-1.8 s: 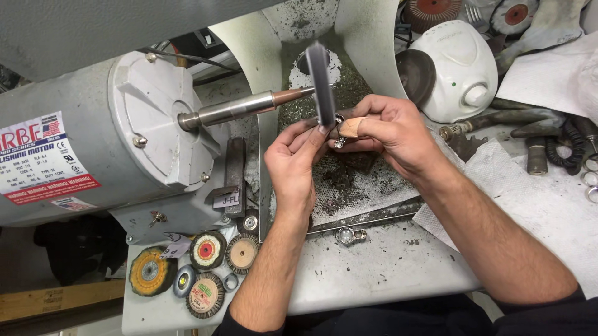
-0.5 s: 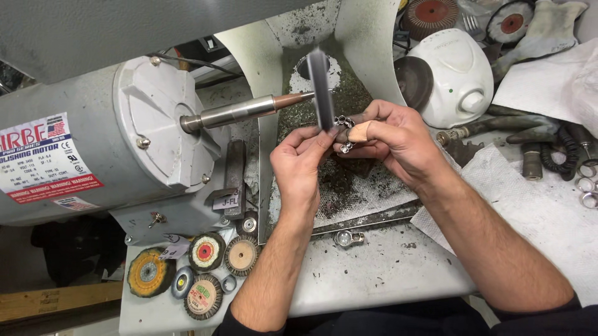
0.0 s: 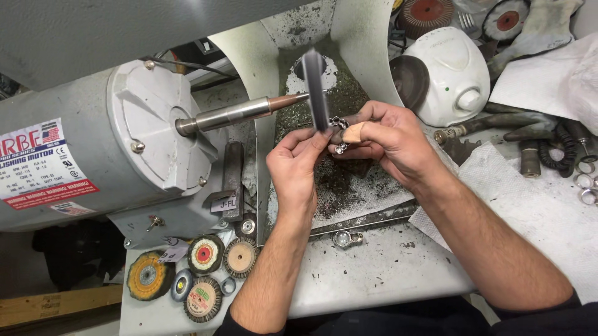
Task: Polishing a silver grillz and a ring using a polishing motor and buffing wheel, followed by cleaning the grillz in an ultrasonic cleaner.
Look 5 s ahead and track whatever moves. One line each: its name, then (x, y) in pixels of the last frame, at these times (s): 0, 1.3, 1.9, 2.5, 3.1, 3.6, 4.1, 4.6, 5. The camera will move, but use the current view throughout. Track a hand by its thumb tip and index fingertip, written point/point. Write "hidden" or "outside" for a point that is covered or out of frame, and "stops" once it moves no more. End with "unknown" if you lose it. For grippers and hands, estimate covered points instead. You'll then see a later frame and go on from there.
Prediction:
silver grillz: (339, 134) (315, 151) (313, 150) (286, 219) (307, 236) (320, 176) (316, 148) (315, 135) (309, 130)
left hand: (329, 128)/(321, 126) (308, 158)/(301, 141) (303, 158)/(292, 137) (278, 223)/(272, 195) (297, 248)/(288, 222) (307, 188)/(294, 161) (314, 160)/(290, 129) (316, 144)/(296, 121) (317, 136)/(297, 116)
right hand: (347, 137)/(350, 128) (332, 161)/(326, 152) (341, 163)/(337, 150) (371, 257)/(389, 229) (498, 206)/(501, 172) (339, 175)/(333, 162) (339, 150)/(330, 142) (340, 131)/(330, 129) (335, 123)/(330, 121)

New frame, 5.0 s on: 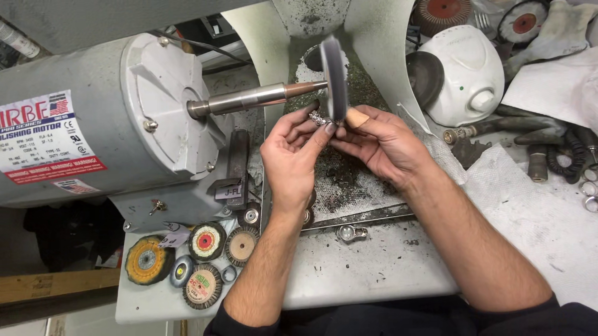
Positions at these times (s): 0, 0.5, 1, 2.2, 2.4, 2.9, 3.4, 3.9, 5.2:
silver grillz: (323, 120) (324, 125) (327, 131) (327, 122) (337, 134) (331, 127) (329, 118) (337, 118) (348, 137)
left hand: (332, 127)/(311, 106) (328, 133)/(309, 111) (327, 142)/(310, 118) (332, 129)/(314, 106) (333, 147)/(315, 117) (327, 137)/(310, 116) (329, 127)/(313, 114) (335, 127)/(317, 119) (339, 152)/(317, 139)
right hand: (349, 115)/(345, 113) (349, 120)/(347, 120) (352, 129)/(349, 126) (355, 117)/(353, 116) (357, 135)/(349, 116) (348, 130)/(357, 115) (347, 117)/(357, 106) (353, 113)/(350, 95) (368, 143)/(362, 117)

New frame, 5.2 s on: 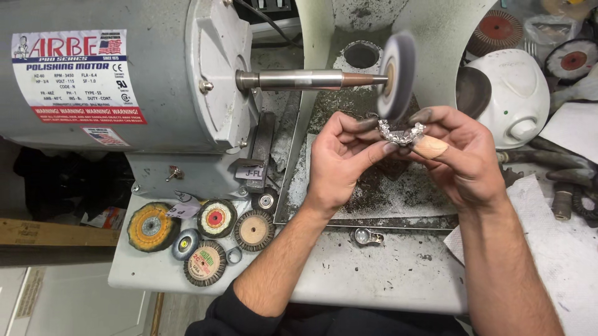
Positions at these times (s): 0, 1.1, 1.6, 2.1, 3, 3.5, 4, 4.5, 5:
silver grillz: (401, 136) (390, 121) (389, 121) (390, 128) (391, 137) (388, 123) (381, 123) (399, 143) (393, 152)
left hand: (390, 150)/(367, 132) (381, 129)/(364, 113) (380, 132)/(365, 117) (376, 141)/(368, 106) (389, 150)/(384, 138) (387, 129)/(381, 118) (384, 125)/(375, 117) (393, 164)/(388, 151) (391, 168)/(364, 122)
right hand: (420, 146)/(417, 119) (404, 130)/(409, 118) (403, 133)/(410, 121) (403, 141)/(421, 115) (402, 143)/(397, 130) (398, 125)/(396, 117) (396, 123)/(396, 117) (405, 148)/(404, 140) (415, 153)/(408, 126)

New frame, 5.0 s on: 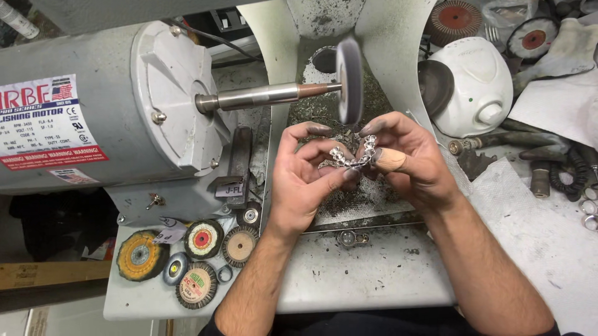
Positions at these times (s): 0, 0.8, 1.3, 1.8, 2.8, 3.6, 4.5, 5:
silver grillz: (355, 157) (344, 124) (349, 120) (342, 121) (349, 139) (352, 133) (348, 133) (336, 159)
left hand: (353, 174)/(323, 132) (337, 131)/(325, 106) (344, 129)/(330, 112) (339, 130)/(323, 113) (339, 148)/(324, 127) (341, 134)/(331, 126) (345, 137)/(331, 130) (334, 180)/(316, 146)
right hand: (376, 156)/(368, 130) (360, 127)/(369, 121) (365, 122)/(372, 114) (363, 125)/(369, 117) (358, 154)/(360, 129) (360, 141)/(366, 134) (362, 144)/(369, 137) (359, 185)/(359, 170)

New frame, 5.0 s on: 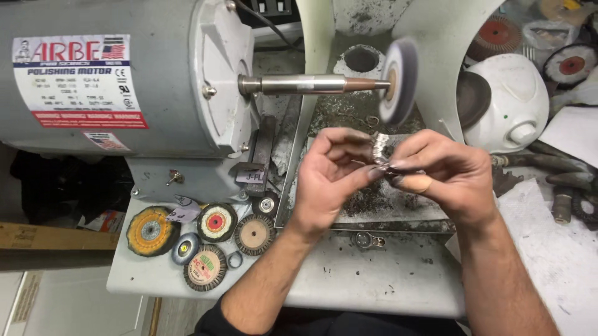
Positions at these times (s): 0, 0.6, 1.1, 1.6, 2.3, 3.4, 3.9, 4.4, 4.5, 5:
silver grillz: (381, 153) (380, 164) (386, 147) (400, 134) (393, 125) (402, 133) (406, 148) (395, 158) (390, 154) (383, 138)
left hand: (377, 174)/(361, 137) (374, 178)/(363, 138) (379, 162)/(378, 142) (398, 146)/(400, 135) (393, 130)/(391, 123) (397, 144)/(401, 139) (399, 175)/(409, 167) (392, 170)/(379, 125) (387, 164)/(370, 123) (374, 145)/(373, 128)
right hand: (400, 183)/(404, 167) (397, 177)/(402, 149) (399, 155)/(392, 150) (405, 143)/(393, 142) (400, 127)/(393, 124) (413, 130)/(405, 130) (414, 162)/(407, 158) (404, 173)/(404, 147) (401, 171)/(406, 140) (393, 158)/(402, 146)

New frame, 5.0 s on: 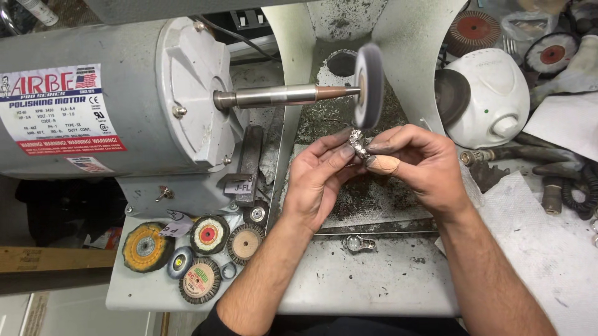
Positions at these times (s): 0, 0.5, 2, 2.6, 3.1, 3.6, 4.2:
silver grillz: (359, 146) (364, 137) (348, 159) (340, 156) (335, 152) (342, 159) (355, 181)
left hand: (350, 153)/(349, 136) (354, 136)/(353, 125) (338, 167)/(334, 145) (338, 166)/(330, 145) (334, 166)/(322, 144) (330, 167)/(329, 158) (340, 178)/(344, 179)
right hand: (370, 165)/(377, 152) (371, 150)/(380, 141) (365, 157)/(366, 146) (349, 169)/(346, 150) (352, 163)/(350, 146) (350, 175)/(355, 163) (344, 239)/(375, 232)

